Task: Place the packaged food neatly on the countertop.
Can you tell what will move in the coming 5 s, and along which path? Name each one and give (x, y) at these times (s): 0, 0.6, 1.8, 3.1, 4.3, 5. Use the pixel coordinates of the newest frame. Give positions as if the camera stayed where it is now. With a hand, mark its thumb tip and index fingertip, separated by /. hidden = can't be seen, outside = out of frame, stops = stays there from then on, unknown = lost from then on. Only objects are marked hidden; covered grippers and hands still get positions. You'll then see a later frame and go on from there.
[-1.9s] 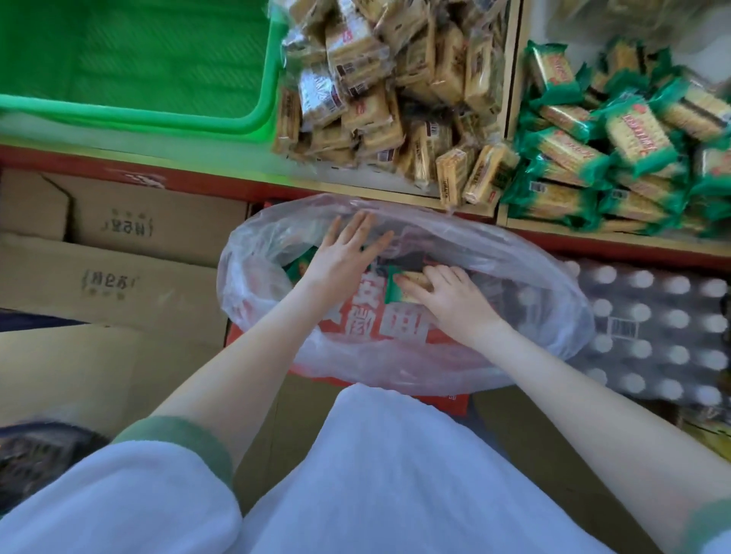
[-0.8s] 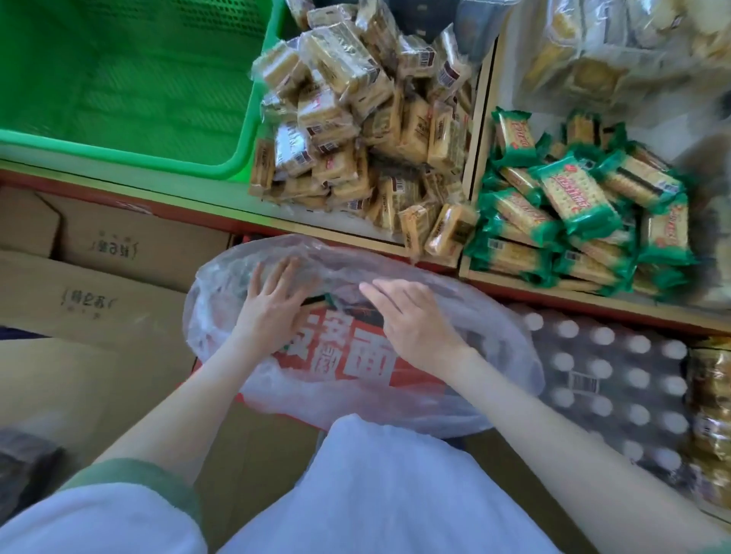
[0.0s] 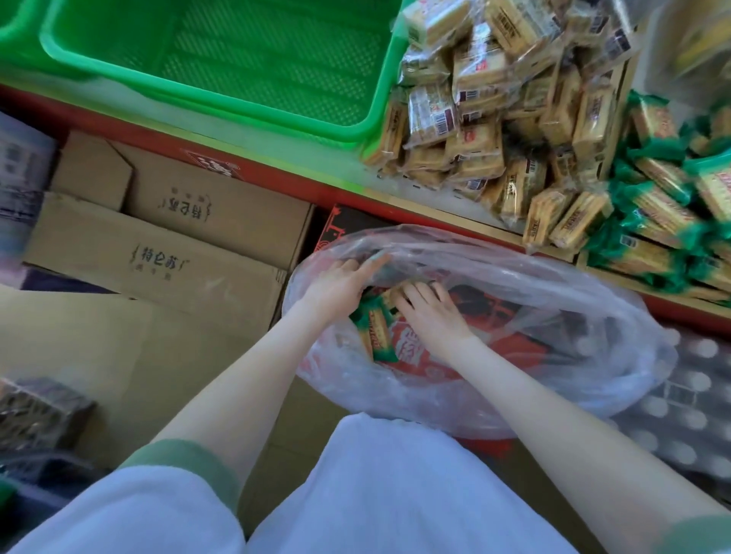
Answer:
translucent plastic bag: (474, 331) (488, 338) (504, 357) (489, 334) (502, 335) (507, 330)
green-edged cracker packet: (394, 297) (452, 314) outside hidden outside outside
green-edged cracker packet: (378, 331) (378, 331) (378, 331) (386, 331) (432, 337) (400, 335)
left hand: (355, 280)/(385, 243) (409, 293)/(412, 264) (565, 296)/(602, 250) (376, 354)/(356, 282) (437, 303)/(440, 261) (385, 351)/(387, 301)
right hand: (430, 330)/(408, 298) (473, 315)/(471, 303) outside (428, 350)/(386, 329) (470, 345)/(467, 298) (418, 344)/(404, 300)

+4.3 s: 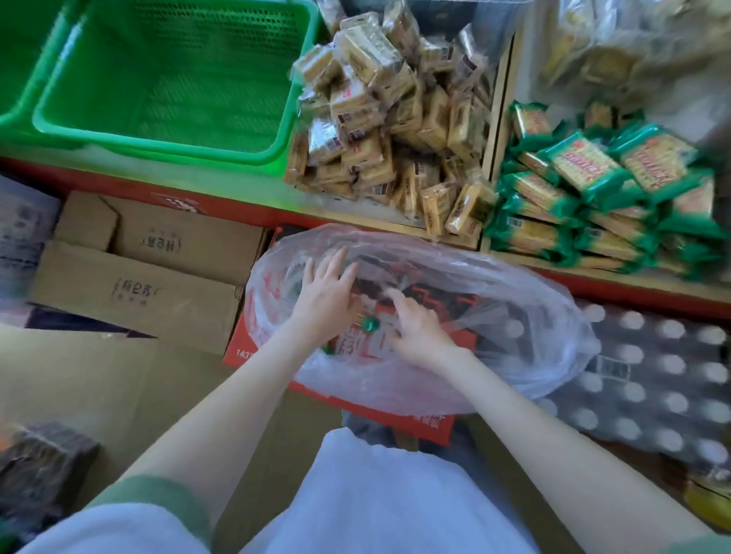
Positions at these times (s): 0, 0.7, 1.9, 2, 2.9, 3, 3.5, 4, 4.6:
translucent plastic bag: (420, 320) (431, 317) (404, 325) (404, 325) (419, 318) (408, 322) (388, 328) (388, 328) (420, 318)
green-edged cracker packet: (354, 326) (333, 330) (691, 155) stops
green-edged cracker packet: hidden hidden hidden hidden (345, 318) (371, 301) (650, 200) (659, 159) hidden
green-edged cracker packet: hidden hidden hidden hidden hidden hidden (313, 313) (313, 313) (291, 318)
left hand: (355, 294)/(355, 257) (317, 343)/(314, 297) (434, 259)/(449, 232) (387, 272)/(398, 248) (296, 310)/(297, 290) (309, 286)/(313, 272) (529, 255)/(533, 244) (510, 246)/(515, 232) (285, 343)/(273, 309)
right hand: (390, 330)/(384, 288) (353, 338)/(335, 298) (588, 199)/(622, 147) (509, 226)/(526, 177) (328, 340)/(321, 279) (351, 324)/(347, 265) (630, 220)/(712, 156) (642, 193)/(688, 139) (323, 327)/(296, 306)

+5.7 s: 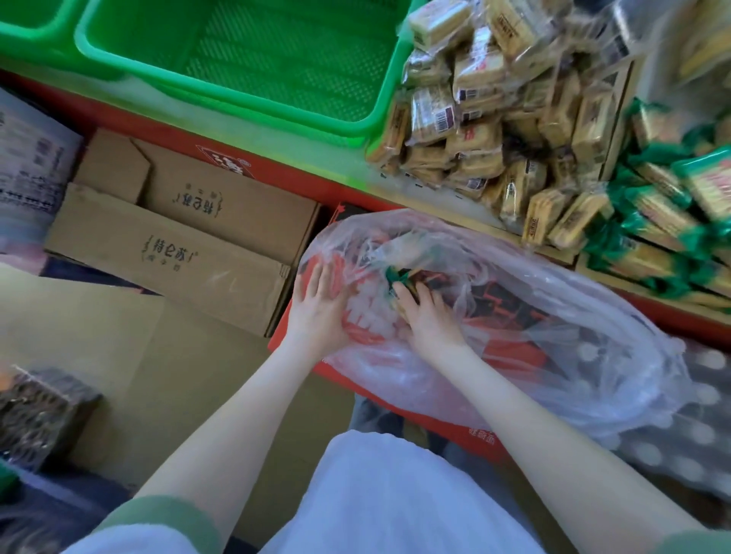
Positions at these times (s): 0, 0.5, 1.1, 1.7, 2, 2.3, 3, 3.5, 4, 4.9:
translucent plastic bag: (485, 326) (459, 335) (459, 335) (474, 330) (496, 353) (497, 350) (493, 351) (483, 357) (496, 334) (496, 334)
green-edged cracker packet: (402, 286) (661, 256) outside outside stops
green-edged cracker packet: (406, 280) (406, 280) (406, 280) (406, 280) (406, 280) (406, 280) (406, 299) (410, 319) (596, 284) outside
left hand: (338, 322)/(347, 280) (556, 281)/(576, 235) (619, 284)/(631, 258) (417, 281)/(405, 228) (401, 280)/(405, 259) (381, 266)/(408, 242) (387, 295)/(399, 246) (363, 293)/(396, 277) (448, 258)/(463, 232) (580, 169)/(605, 104)
right hand: (408, 321)/(399, 275) (660, 282)/(718, 237) outside (528, 315)/(511, 281) (458, 311)/(442, 280) (437, 294)/(429, 258) (431, 318)/(416, 286) (435, 332)/(415, 303) (516, 299)/(570, 253) outside

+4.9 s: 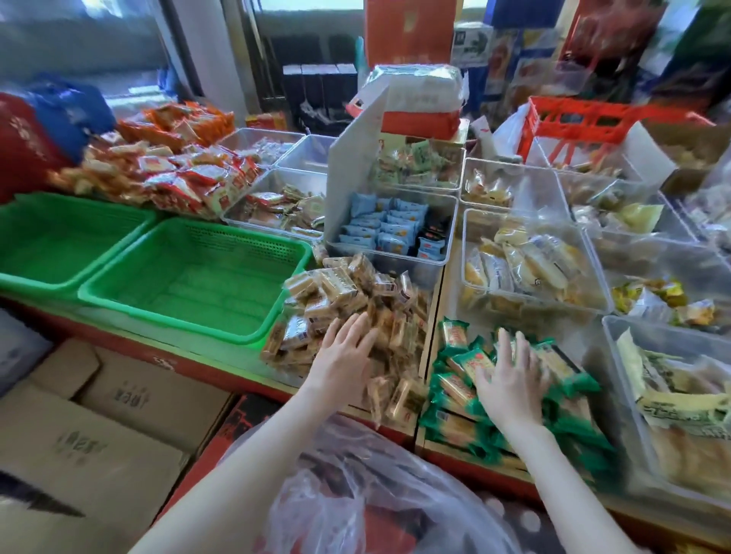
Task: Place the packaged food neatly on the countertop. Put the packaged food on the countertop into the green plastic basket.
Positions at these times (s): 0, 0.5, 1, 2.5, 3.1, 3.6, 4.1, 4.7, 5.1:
clear-wrapped biscuit packet: (302, 283) (302, 283) (294, 284) (72, 262) (46, 251) (94, 280) (78, 279) stops
clear-wrapped biscuit packet: (340, 286) (340, 286) (328, 287) (126, 267) (59, 252) (104, 286) (93, 282) (79, 277) (79, 277)
clear-wrapped biscuit packet: hidden hidden hidden hidden hidden hidden hidden (277, 284) (307, 288)
left hand: (364, 363)/(370, 328) (150, 338)/(152, 292) (237, 311)/(245, 272) (43, 270)/(41, 263) (34, 250)/(42, 257) (82, 282)/(93, 284) (75, 257)/(90, 243) (270, 311)/(286, 284) (305, 298)/(318, 281)
right hand: (481, 361)/(506, 327) (254, 358)/(287, 319) (270, 323)/(295, 290) (74, 266)/(112, 261) (30, 251)/(48, 225) (92, 276)/(109, 269) (75, 262)/(92, 237) (303, 321)/(334, 299) (312, 307)/(330, 281)

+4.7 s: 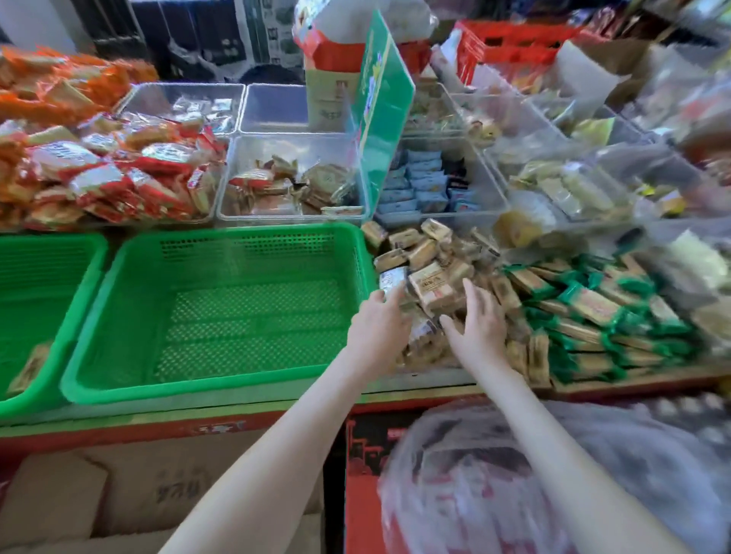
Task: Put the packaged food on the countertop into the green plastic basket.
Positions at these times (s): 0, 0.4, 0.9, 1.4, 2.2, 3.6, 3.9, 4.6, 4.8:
clear-wrapped biscuit packet: (394, 281) (400, 274) (420, 286) (419, 285) (310, 272) outside outside stops
clear-wrapped biscuit packet: (432, 288) (436, 276) (458, 276) (451, 279) (350, 261) (22, 378) (6, 378) stops
left hand: (405, 315)/(402, 277) (408, 286)/(404, 263) (416, 299)/(407, 281) (423, 284)/(407, 278) (329, 281)/(328, 243) outside (16, 345)/outside (460, 340)/(443, 291) (452, 348)/(427, 285)
right hand: (444, 314)/(468, 278) (434, 295)/(438, 259) (451, 293)/(456, 260) (440, 300)/(449, 259) (340, 284)/(359, 233) (10, 367)/(17, 326) (15, 334)/(5, 284) (470, 331)/(485, 290) (455, 325)/(452, 283)

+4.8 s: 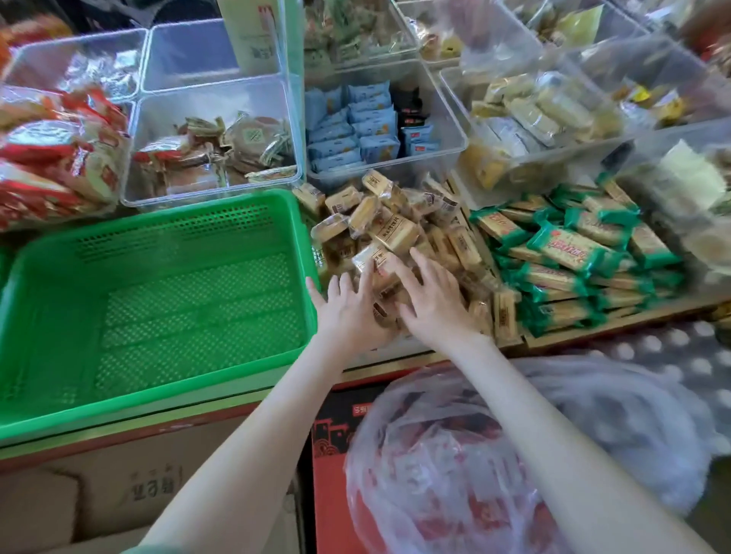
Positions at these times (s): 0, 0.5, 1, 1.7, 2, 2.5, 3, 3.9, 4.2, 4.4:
clear-wrapped biscuit packet: (371, 299) (356, 291) (223, 294) outside outside outside hidden hidden hidden hidden
clear-wrapped biscuit packet: (377, 263) (377, 261) (257, 261) outside outside outside hidden hidden hidden hidden
clear-wrapped biscuit packet: hidden hidden (359, 296) hidden hidden hidden hidden (394, 293) (399, 285) (404, 292)
left hand: (399, 323)/(367, 255) (378, 302)/(342, 234) (261, 311)/(206, 246) outside outside outside outside (428, 307)/(399, 270) (422, 296)/(399, 262) (421, 307)/(402, 271)
right hand: (400, 298)/(391, 250) (386, 291)/(371, 257) (276, 296)/(262, 239) outside outside outside outside (473, 332)/(512, 292) (461, 326)/(494, 279) (467, 325)/(489, 288)

